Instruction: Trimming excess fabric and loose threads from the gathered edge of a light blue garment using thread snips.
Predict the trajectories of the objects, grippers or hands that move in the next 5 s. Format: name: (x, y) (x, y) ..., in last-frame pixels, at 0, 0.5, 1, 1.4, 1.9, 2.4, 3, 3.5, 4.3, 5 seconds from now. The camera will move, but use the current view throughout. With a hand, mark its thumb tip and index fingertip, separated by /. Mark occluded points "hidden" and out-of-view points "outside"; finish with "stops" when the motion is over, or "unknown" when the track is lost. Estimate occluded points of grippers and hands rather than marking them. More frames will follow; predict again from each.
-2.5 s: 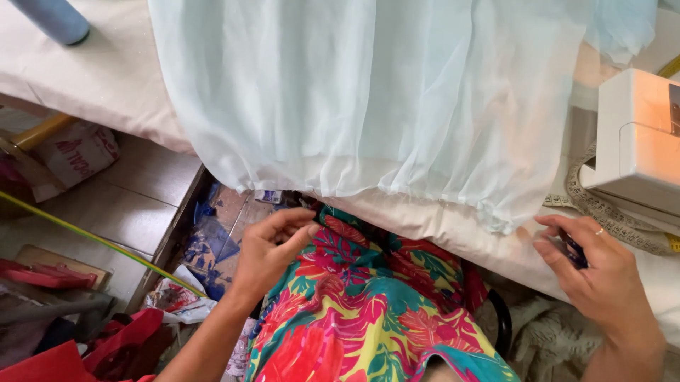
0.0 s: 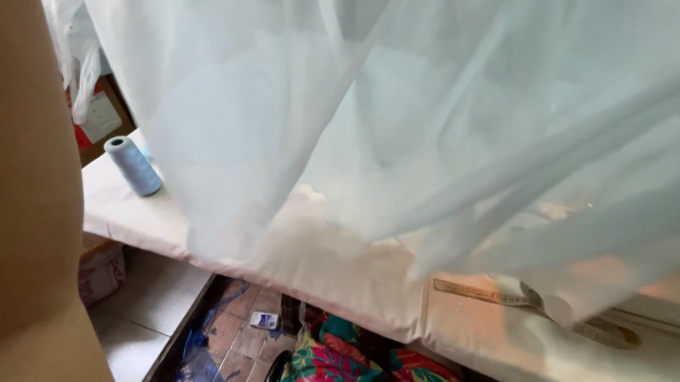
light blue sheer gathered garment: hidden (455, 120) (418, 89) (355, 182) (349, 214) (352, 216) (350, 216) (351, 213) (353, 211) (346, 212)
dark blue thread snips: hidden hidden (583, 188) (466, 320) (485, 360) (490, 360) (462, 329) (428, 287) (376, 276) (391, 299)

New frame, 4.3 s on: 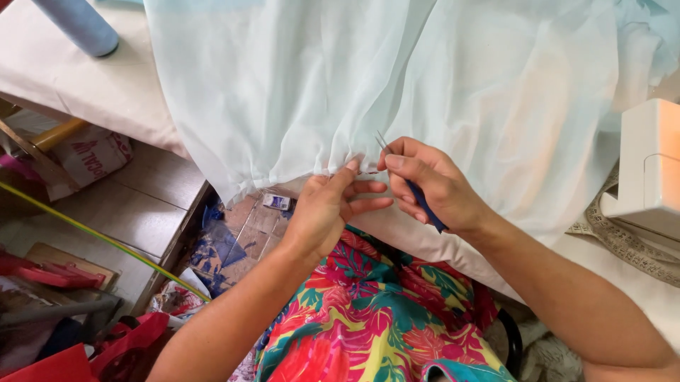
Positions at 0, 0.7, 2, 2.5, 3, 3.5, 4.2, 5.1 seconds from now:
dark blue thread snips: (414, 191) (428, 217) (404, 228) stops
left hand: (355, 161)/(372, 175) (365, 167)/(372, 181) (368, 184)/(376, 182) stops
right hand: (393, 156)/(379, 168) (424, 181)/(405, 194) (391, 190)/(380, 210) stops

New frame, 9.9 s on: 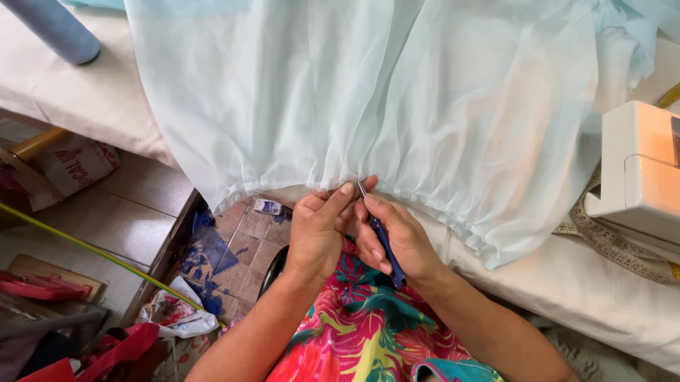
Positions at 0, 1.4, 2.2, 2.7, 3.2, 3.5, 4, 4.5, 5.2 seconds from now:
light blue sheer gathered garment: (367, 100) (367, 101) (355, 93) stops
dark blue thread snips: (380, 231) (430, 223) (393, 191) (389, 191) stops
left hand: (352, 187)/(357, 186) (342, 216)/(332, 221) (340, 147)/(349, 158) (343, 150)/(351, 160) (346, 155)/(352, 161) (345, 156)/(351, 162) stops
right hand: (370, 194)/(358, 214) (435, 185)/(410, 204) (376, 160)/(361, 191) (373, 158)/(364, 188) (372, 159)/(364, 188) (369, 161)/(363, 190) stops

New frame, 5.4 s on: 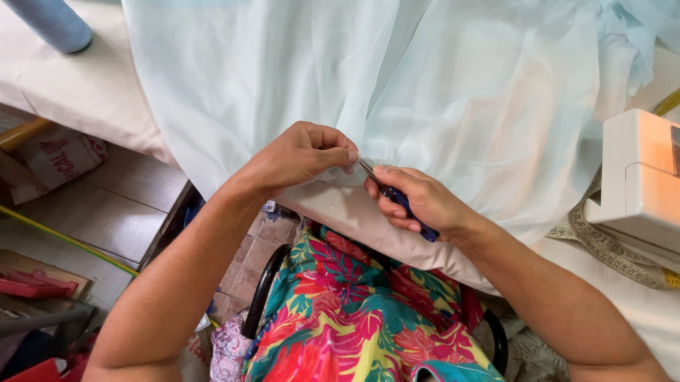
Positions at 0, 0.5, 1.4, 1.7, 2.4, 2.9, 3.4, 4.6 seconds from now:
light blue sheer gathered garment: (365, 92) (367, 92) (367, 91) (367, 92) (382, 87) stops
dark blue thread snips: (396, 196) (396, 196) (395, 200) (404, 159) (411, 157) stops
left hand: (357, 162)/(360, 167) (357, 162)/(360, 170) (357, 159)/(360, 166) (358, 160)/(361, 168) (358, 167)/(356, 156) (354, 163)/(358, 162) (355, 168)/(358, 166) (333, 166)/(333, 160)
right hand: (378, 167)/(371, 194) (376, 165)/(372, 193) (377, 169)/(370, 198) (374, 174)/(390, 140) (373, 162)/(387, 145) (372, 163)/(384, 145) (372, 164)/(387, 145) (376, 165)/(392, 148)

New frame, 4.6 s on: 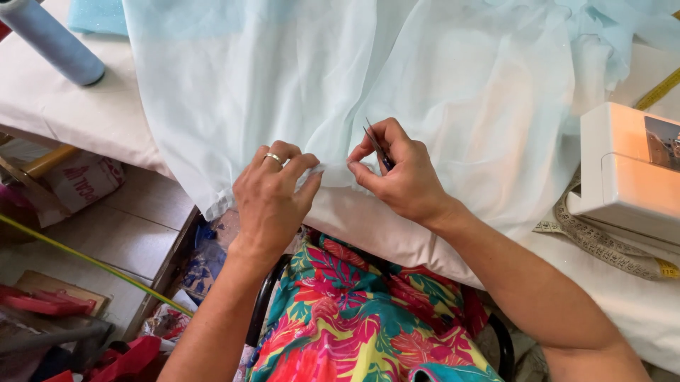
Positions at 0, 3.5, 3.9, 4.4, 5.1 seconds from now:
light blue sheer gathered garment: (351, 100) outside (358, 50) (361, 128) (355, 129)
dark blue thread snips: (384, 156) outside (519, 206) (513, 297) (496, 280)
right hand: (352, 167)/(365, 150) outside (535, 180)/(525, 184) (526, 279)/(504, 268) (458, 299)/(470, 260)

